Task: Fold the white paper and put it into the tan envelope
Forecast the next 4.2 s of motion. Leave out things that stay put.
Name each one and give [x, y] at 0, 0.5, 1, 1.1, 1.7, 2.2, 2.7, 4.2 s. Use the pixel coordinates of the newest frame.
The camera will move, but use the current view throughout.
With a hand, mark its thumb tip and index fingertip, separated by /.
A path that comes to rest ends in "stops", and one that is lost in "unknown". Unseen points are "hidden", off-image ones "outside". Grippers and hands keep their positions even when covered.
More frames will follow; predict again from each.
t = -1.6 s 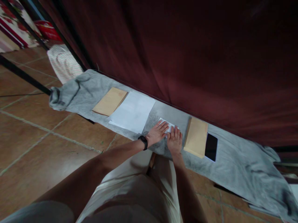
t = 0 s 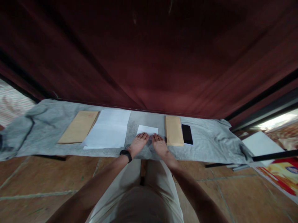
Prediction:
folded white paper: [147, 133] [149, 135] [140, 134] [139, 133] [148, 135] stops
left hand: [145, 140]/[150, 138] [141, 139]/[144, 139] [139, 139]/[138, 138] [139, 138]/[138, 137] [138, 138]/[137, 136] [138, 141]/[137, 136] [138, 139]/[139, 136] [143, 140]/[143, 131]
right hand: [155, 142]/[151, 137] [158, 137]/[160, 132] [153, 139]/[155, 139] [154, 138]/[154, 139] [158, 137]/[157, 136] [157, 138]/[157, 132] [148, 142]/[149, 134] [146, 138]/[147, 132]

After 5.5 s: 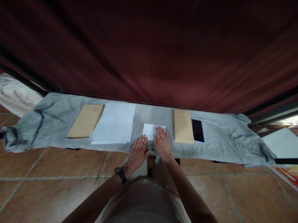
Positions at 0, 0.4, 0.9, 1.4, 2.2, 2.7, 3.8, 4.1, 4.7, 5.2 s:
left hand: [148, 150]/[147, 139] [149, 150]/[147, 139] [152, 143]/[150, 133] [153, 136]/[150, 126] [149, 144]/[150, 134] [149, 146]/[148, 136] [146, 141]/[153, 137] [149, 148]/[155, 142] [148, 143]/[143, 131] [145, 136]/[141, 137]
right hand: [154, 138]/[155, 130] [156, 149]/[156, 140] [159, 149]/[159, 140] [159, 146]/[159, 138] [155, 134]/[156, 127] [158, 127]/[156, 126] [165, 136]/[157, 132] [167, 143]/[166, 138] [166, 141]/[164, 136] [163, 128]/[161, 124]

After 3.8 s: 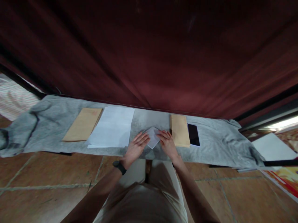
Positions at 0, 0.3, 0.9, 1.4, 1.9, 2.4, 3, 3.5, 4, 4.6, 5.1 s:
left hand: [145, 145]/[151, 141] [147, 152]/[153, 146] [147, 146]/[142, 135] [143, 140]/[139, 141] [143, 141]/[140, 142] [154, 152]/[155, 144] [155, 154]/[156, 145] [148, 143]/[147, 134] [155, 144]/[158, 143] [156, 145]/[156, 145] [152, 143]/[154, 145]
right hand: [162, 140]/[155, 136] [165, 147]/[164, 142] [164, 145]/[162, 140] [161, 132]/[159, 128] [153, 152]/[153, 143] [158, 153]/[157, 144] [158, 143]/[158, 136] stops

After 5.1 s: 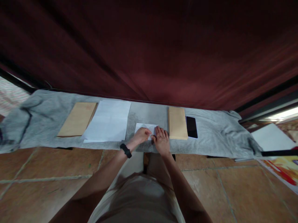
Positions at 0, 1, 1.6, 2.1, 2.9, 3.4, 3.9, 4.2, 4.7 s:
left hand: [149, 137]/[151, 138] [153, 137]/[154, 138] [143, 142]/[147, 142] [143, 147]/[144, 137] [150, 140]/[153, 133] [149, 130]/[150, 131] [139, 131]/[137, 131] [138, 135]/[137, 137] [136, 138]/[137, 135]
right hand: [153, 136]/[156, 128] [154, 137]/[156, 129] [153, 137]/[156, 129] [150, 142]/[151, 133] [157, 136]/[155, 132] [162, 134]/[161, 131] [155, 135]/[155, 133] [157, 133]/[160, 127] [148, 137]/[147, 130]

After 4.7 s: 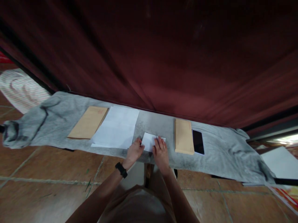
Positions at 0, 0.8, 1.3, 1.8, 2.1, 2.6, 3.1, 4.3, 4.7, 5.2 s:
tan envelope: [88, 123] [88, 123] [88, 123] [43, 115] [118, 127] [117, 128] [121, 134] stops
left hand: [143, 147]/[143, 144] [148, 145]/[146, 136] [89, 127]/[74, 124] [58, 118]/[58, 119] [125, 135]/[118, 140] [128, 137]/[122, 140] [150, 149]/[150, 142] [155, 155]/[157, 145] [153, 155]/[154, 145] [154, 149]/[153, 138]
right hand: [155, 148]/[154, 140] [155, 149]/[156, 140] [154, 149]/[156, 140] [154, 149]/[156, 140] [157, 147]/[158, 140] [151, 144]/[149, 139] [154, 149]/[152, 141] [160, 153]/[161, 144] [156, 148]/[156, 140] [157, 148]/[159, 140]

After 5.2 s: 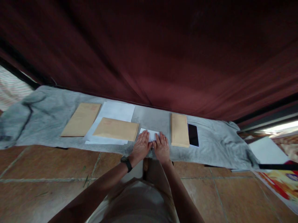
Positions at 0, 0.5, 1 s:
left hand: [151, 143]/[150, 133] [126, 141]/[129, 123] [125, 142]/[133, 123]

